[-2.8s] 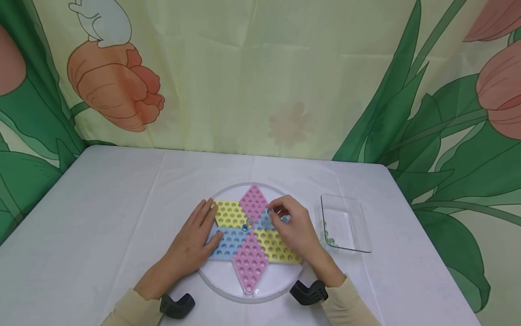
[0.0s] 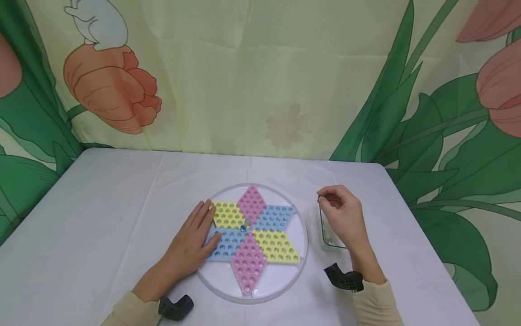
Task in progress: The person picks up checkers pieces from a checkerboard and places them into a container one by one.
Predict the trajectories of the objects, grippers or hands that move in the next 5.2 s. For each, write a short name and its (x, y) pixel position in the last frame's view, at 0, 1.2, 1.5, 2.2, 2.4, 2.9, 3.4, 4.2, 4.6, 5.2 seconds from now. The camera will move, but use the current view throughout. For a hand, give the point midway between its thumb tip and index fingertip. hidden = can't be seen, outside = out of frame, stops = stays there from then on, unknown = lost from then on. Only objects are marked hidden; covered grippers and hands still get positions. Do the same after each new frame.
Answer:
right hand: (323, 196) (327, 206) (326, 212) (325, 216) (326, 216) (330, 207) (325, 198) (300, 203) (281, 210) (250, 222)

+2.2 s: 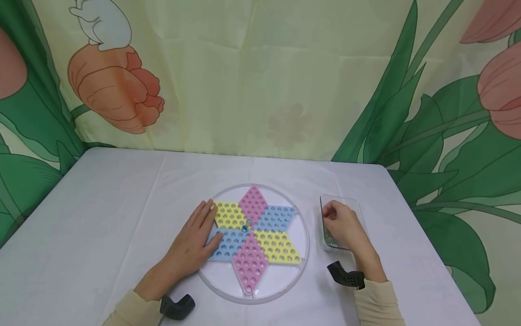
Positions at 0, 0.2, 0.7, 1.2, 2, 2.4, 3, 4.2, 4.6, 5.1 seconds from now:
pale green glass marble: (249, 223) (249, 223) (249, 223) (249, 223) (249, 223) (249, 223) (249, 223) (249, 222) (251, 219) (258, 214)
right hand: (326, 217) (327, 217) (332, 208) (326, 199) (301, 203) (283, 210) (252, 222) (251, 222) (253, 220) (259, 214)

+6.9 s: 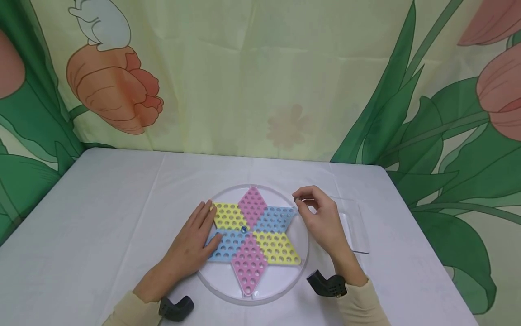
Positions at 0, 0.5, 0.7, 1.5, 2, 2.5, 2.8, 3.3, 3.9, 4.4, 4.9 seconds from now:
pale green glass marble: (296, 199) (312, 196) (318, 196) (326, 202) (324, 211) hidden hidden hidden hidden hidden hidden
right hand: (298, 199) (315, 195) (323, 195) (330, 202) (327, 210) (325, 212) (325, 212) (328, 204) (315, 199) (303, 202) (292, 206)

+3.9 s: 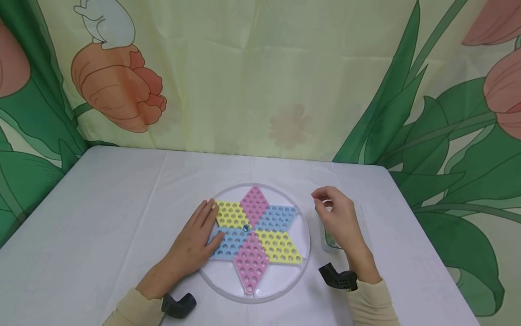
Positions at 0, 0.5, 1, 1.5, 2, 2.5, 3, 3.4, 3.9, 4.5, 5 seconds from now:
blue glass marble: (246, 228) (246, 228) (246, 228) (246, 228) (246, 228) (246, 227) (246, 227) (246, 227) (249, 223) (262, 215) (278, 206)
right hand: (318, 199) (305, 201) (294, 205) (276, 213) (254, 227) (246, 229) (245, 229) (246, 228) (250, 225) (262, 218) (279, 208)

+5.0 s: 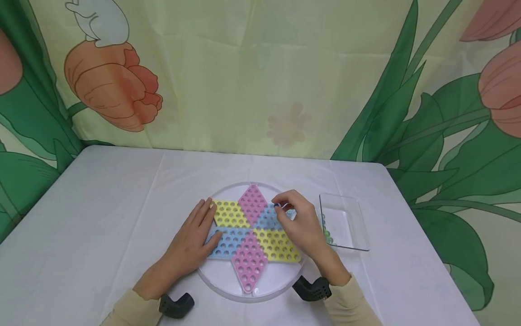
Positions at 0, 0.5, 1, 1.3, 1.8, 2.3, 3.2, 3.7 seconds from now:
blue glass marble: (276, 205) (291, 199) (310, 194) (320, 192) (329, 193) (328, 197) (323, 206) hidden
right hand: (277, 207) (293, 200) (312, 194) (324, 191) (332, 190) (332, 195) (327, 205) (326, 207)

